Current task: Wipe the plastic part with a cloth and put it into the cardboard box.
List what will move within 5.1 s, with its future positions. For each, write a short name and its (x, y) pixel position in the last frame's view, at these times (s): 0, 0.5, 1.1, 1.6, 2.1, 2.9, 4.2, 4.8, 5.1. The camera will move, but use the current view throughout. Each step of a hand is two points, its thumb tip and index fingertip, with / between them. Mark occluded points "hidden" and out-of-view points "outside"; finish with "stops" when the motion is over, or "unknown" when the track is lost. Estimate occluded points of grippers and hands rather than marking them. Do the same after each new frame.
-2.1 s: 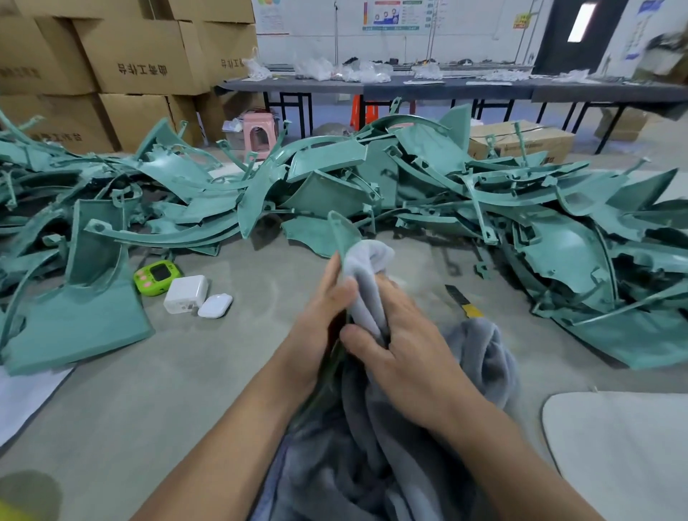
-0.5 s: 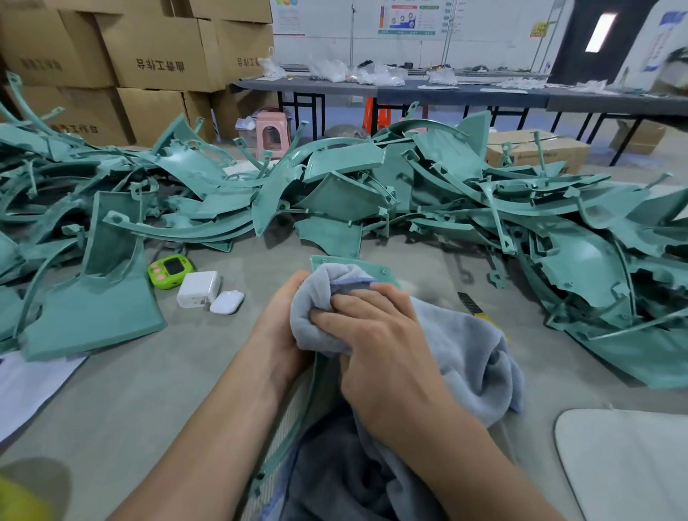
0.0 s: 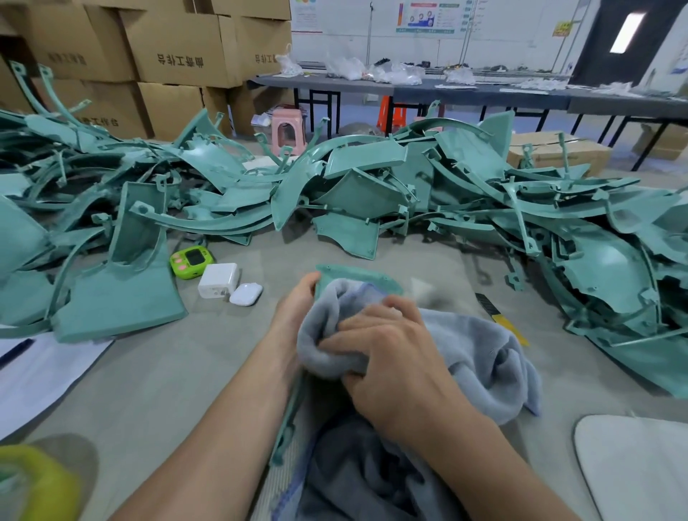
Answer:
green plastic part: (349, 276) (347, 273) (316, 272) (300, 265) (387, 287) (455, 237) hidden hidden hidden
gray cloth: (430, 371) (434, 377) (393, 402) (403, 415) (425, 420) stops
left hand: (325, 275)/(335, 288) (313, 280)/(326, 285) (308, 275)/(310, 284) (278, 264)/(282, 267) (358, 298)/(385, 282) (357, 263)/(378, 262) unknown
right hand: (347, 375)/(321, 373) (332, 357)/(305, 325) (439, 335)/(433, 282) (382, 325)/(403, 289) (395, 319)/(401, 255) (441, 274)/(444, 276) unknown

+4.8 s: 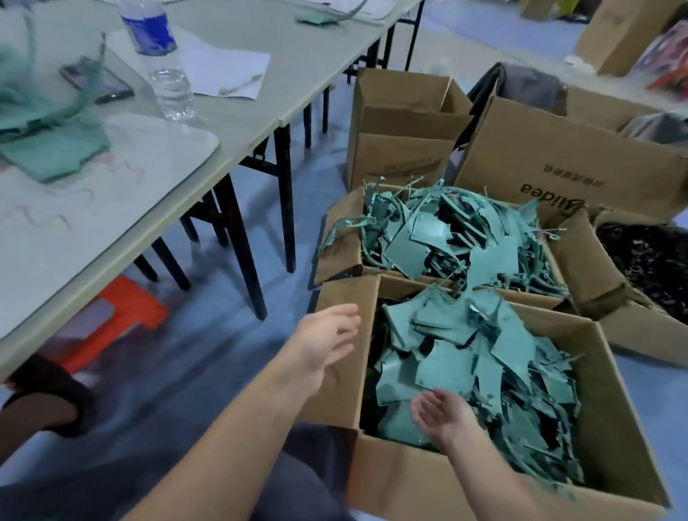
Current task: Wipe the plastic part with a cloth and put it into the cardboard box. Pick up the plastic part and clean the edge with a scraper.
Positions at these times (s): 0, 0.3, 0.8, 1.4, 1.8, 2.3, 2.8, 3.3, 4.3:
left hand: (352, 323)/(359, 307) (295, 294)/(303, 277) outside outside unknown
right hand: (430, 393)/(414, 396) (315, 335)/(309, 332) outside outside unknown

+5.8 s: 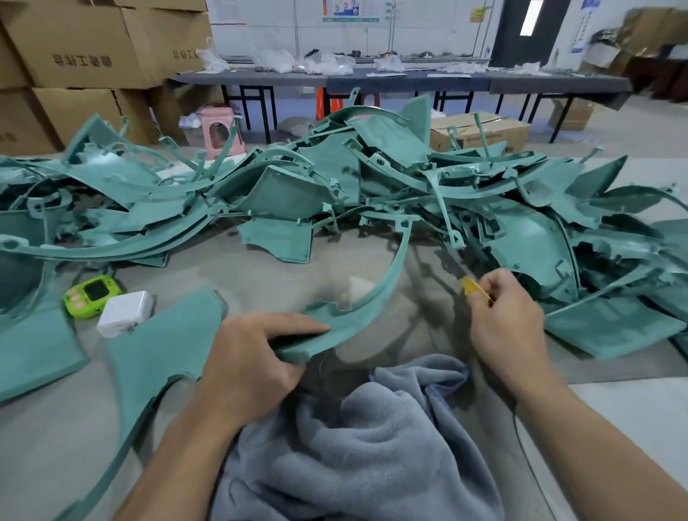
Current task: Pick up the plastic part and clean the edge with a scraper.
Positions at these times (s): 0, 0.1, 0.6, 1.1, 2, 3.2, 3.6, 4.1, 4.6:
green plastic part: (328, 328) (317, 328) (298, 291) (286, 292) (310, 302) (310, 311) (292, 311) (290, 316) (296, 315)
yellow-handled scraper knife: (471, 285) (465, 283) (436, 286) (304, 298) (387, 280) (389, 300) (404, 298) (439, 283) (459, 277)
left hand: (295, 361)/(330, 328) (295, 357)/(323, 324) (284, 293)/(288, 289) (290, 315)/(273, 328) (301, 317)/(300, 310) (292, 327)/(276, 341) (288, 328)/(278, 328) (265, 333)/(258, 337) (270, 334)/(269, 335)
right hand: (479, 290)/(481, 299) (468, 291)/(471, 302) (434, 293)/(435, 302) (302, 312)/(314, 345) (386, 293)/(387, 320) (389, 305)/(398, 330) (407, 305)/(415, 330) (441, 289)/(457, 322) (460, 276)/(479, 320)

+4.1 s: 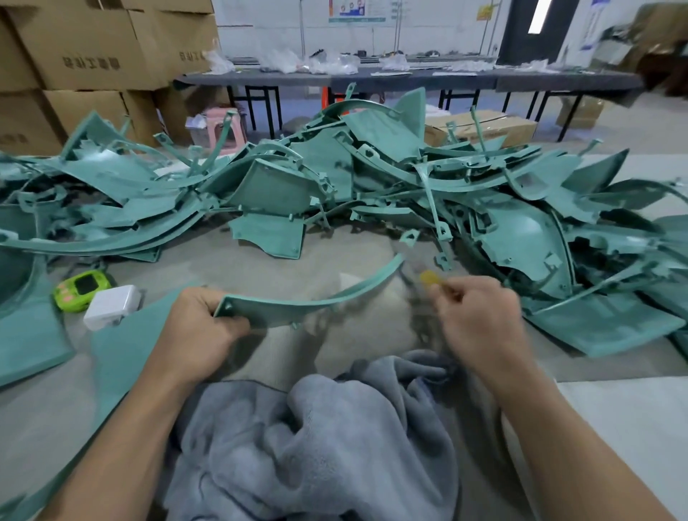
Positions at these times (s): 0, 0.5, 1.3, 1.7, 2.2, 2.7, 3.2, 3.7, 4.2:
green plastic part: (274, 310) (281, 309) (281, 299) (281, 292) (303, 328) (320, 334) (350, 316) (286, 294) (285, 293)
yellow-handled scraper knife: (428, 278) (447, 271) (316, 312) (403, 278) (374, 279) (394, 268) (428, 279) (380, 290) (361, 303)
left hand: (248, 327)/(242, 332) (253, 328)/(253, 329) (272, 318)/(253, 332) (272, 308)/(275, 296) (278, 303)/(272, 283) (293, 343)/(311, 337) (310, 363)/(337, 302) (270, 306)/(265, 293) (286, 303)/(279, 279)
right hand: (430, 284)/(445, 317) (447, 270)/(466, 315) (319, 321)/(340, 356) (400, 289)/(392, 313) (369, 294)/(350, 310) (383, 282)/(369, 299) (413, 281)/(399, 289) (376, 296)/(368, 327) (369, 297)/(387, 332)

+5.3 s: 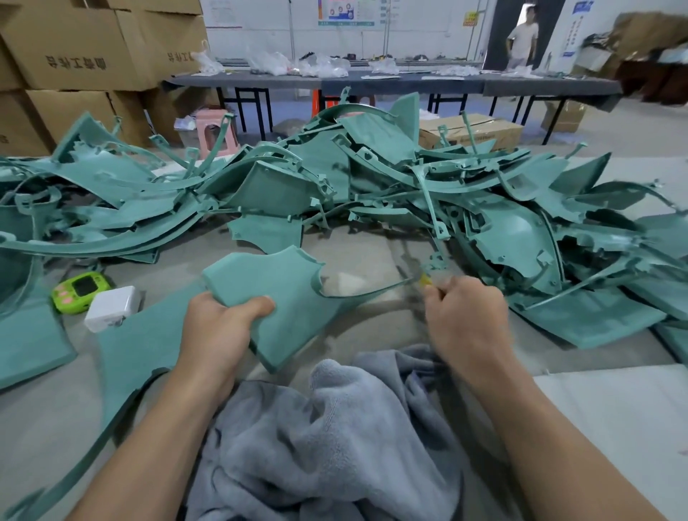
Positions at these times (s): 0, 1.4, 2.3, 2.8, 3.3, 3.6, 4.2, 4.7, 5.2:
green plastic part: (279, 299) (300, 294) (301, 295) (283, 300) (284, 326) (287, 326) (286, 327) (290, 281) (309, 288)
yellow-handled scraper knife: (426, 281) (369, 295) (369, 289) (362, 290) (362, 311) (358, 323) (364, 309) (382, 269) (332, 300)
left hand: (273, 303)/(264, 278) (291, 304)/(289, 292) (291, 304)/(283, 306) (272, 282)/(267, 273) (278, 312)/(277, 306) (281, 311)/(277, 305) (282, 312)/(280, 306) (286, 284)/(281, 277) (307, 305)/(313, 312)
right hand: (427, 278)/(435, 313) (369, 301)/(373, 334) (368, 297)/(362, 324) (364, 295)/(378, 319) (366, 308)/(377, 330) (364, 319)/(386, 342) (368, 309)/(391, 335) (384, 278)/(393, 309) (335, 312)/(347, 338)

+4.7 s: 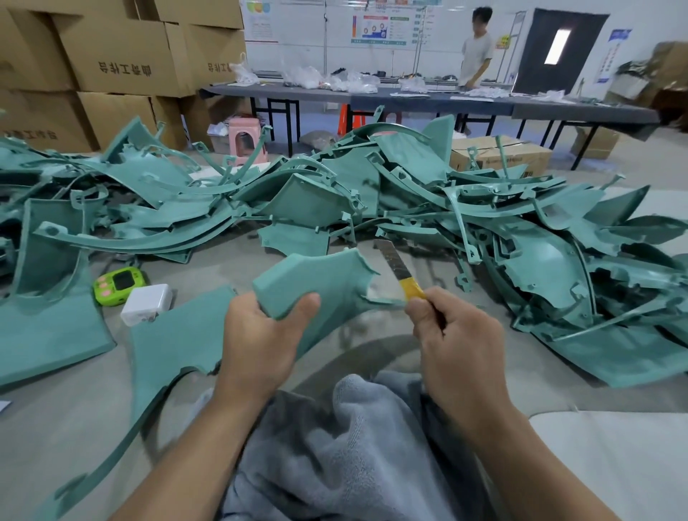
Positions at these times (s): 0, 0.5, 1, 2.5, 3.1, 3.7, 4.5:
green plastic part: (320, 292) (337, 301) (343, 303) (345, 303) (344, 306) (283, 265) (339, 303)
yellow-handled scraper knife: (411, 288) (361, 315) (392, 303) (385, 305) (350, 335) (413, 298) (416, 308)
left hand: (317, 295)/(312, 287) (333, 316)/(340, 325) (334, 315)/(341, 289) (325, 327)/(341, 324) (322, 323)/(331, 319) (281, 285)/(277, 268) (356, 334)/(384, 312)
right hand: (412, 297)/(419, 328) (363, 327)/(372, 353) (394, 309)/(409, 348) (383, 314)/(402, 353) (354, 347)/(386, 386) (411, 303)/(400, 308) (407, 312)/(392, 322)

